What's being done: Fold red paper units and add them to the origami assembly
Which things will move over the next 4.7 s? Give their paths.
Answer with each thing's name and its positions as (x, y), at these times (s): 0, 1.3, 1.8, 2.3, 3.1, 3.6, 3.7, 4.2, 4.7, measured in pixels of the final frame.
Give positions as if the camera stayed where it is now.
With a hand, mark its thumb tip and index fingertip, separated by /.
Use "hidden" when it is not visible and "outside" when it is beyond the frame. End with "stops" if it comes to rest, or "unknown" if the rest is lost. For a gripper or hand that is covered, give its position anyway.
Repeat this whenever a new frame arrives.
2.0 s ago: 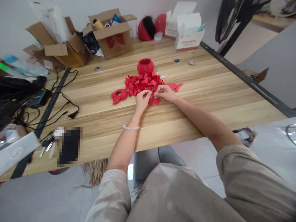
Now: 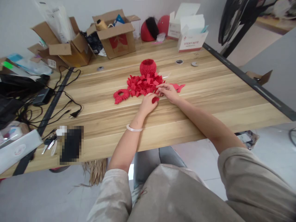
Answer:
red paper square: (155, 100) (155, 100) (156, 101) (156, 102) (156, 101) hidden hidden hidden (158, 105)

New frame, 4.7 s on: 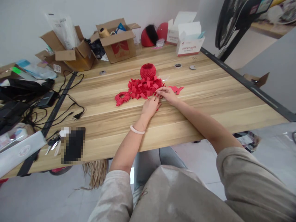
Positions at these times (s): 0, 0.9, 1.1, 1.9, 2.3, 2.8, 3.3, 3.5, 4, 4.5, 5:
red paper square: (158, 107) (152, 105) (153, 103) (153, 96) (152, 96) (152, 96) (153, 97) stops
left hand: (161, 104)/(159, 102) (153, 95)/(151, 101) (155, 96)/(152, 101) (150, 96)/(151, 94) (154, 98)/(152, 94) (156, 99)/(153, 93) (157, 99)/(156, 94) stops
right hand: (157, 92)/(157, 93) (153, 105)/(153, 105) (153, 101)/(155, 103) (155, 94)/(157, 97) stops

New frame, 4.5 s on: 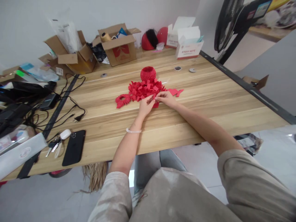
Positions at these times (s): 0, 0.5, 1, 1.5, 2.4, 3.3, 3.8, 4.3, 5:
left hand: (155, 100)/(155, 95) (156, 101)/(156, 95) (155, 98)/(156, 95) (155, 99)/(156, 97) (155, 99)/(155, 98) (155, 99)/(155, 98) (154, 99)/(155, 99) (152, 99)/(153, 101) (158, 102)/(154, 108)
right hand: (155, 99)/(156, 100) (155, 99)/(157, 100) (156, 99)/(156, 99) (155, 98)/(157, 100) (155, 98)/(157, 99) (156, 98)/(156, 99) (155, 99)/(156, 99) (156, 97)/(159, 99) (160, 91)/(161, 93)

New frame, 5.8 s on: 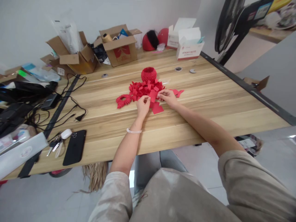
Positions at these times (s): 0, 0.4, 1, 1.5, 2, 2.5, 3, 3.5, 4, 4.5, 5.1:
left hand: (150, 98)/(151, 98) (150, 98)/(151, 99) (152, 100)/(153, 98) (155, 99)/(156, 101) (153, 99)/(153, 96) (153, 99)/(154, 96) stops
right hand: (158, 95)/(158, 96) (155, 100)/(157, 101) (155, 101)/(155, 102) (155, 101)/(156, 101) (155, 100)/(156, 101) (155, 99)/(157, 101) stops

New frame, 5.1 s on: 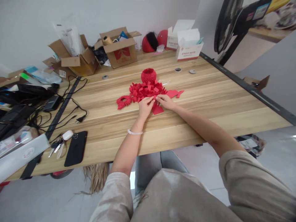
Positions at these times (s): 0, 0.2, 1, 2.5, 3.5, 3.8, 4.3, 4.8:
right hand: (155, 98)/(157, 103) (155, 98)/(157, 103) (155, 98)/(158, 103) (156, 99)/(156, 102) (156, 98)/(156, 100) (157, 98)/(155, 96) stops

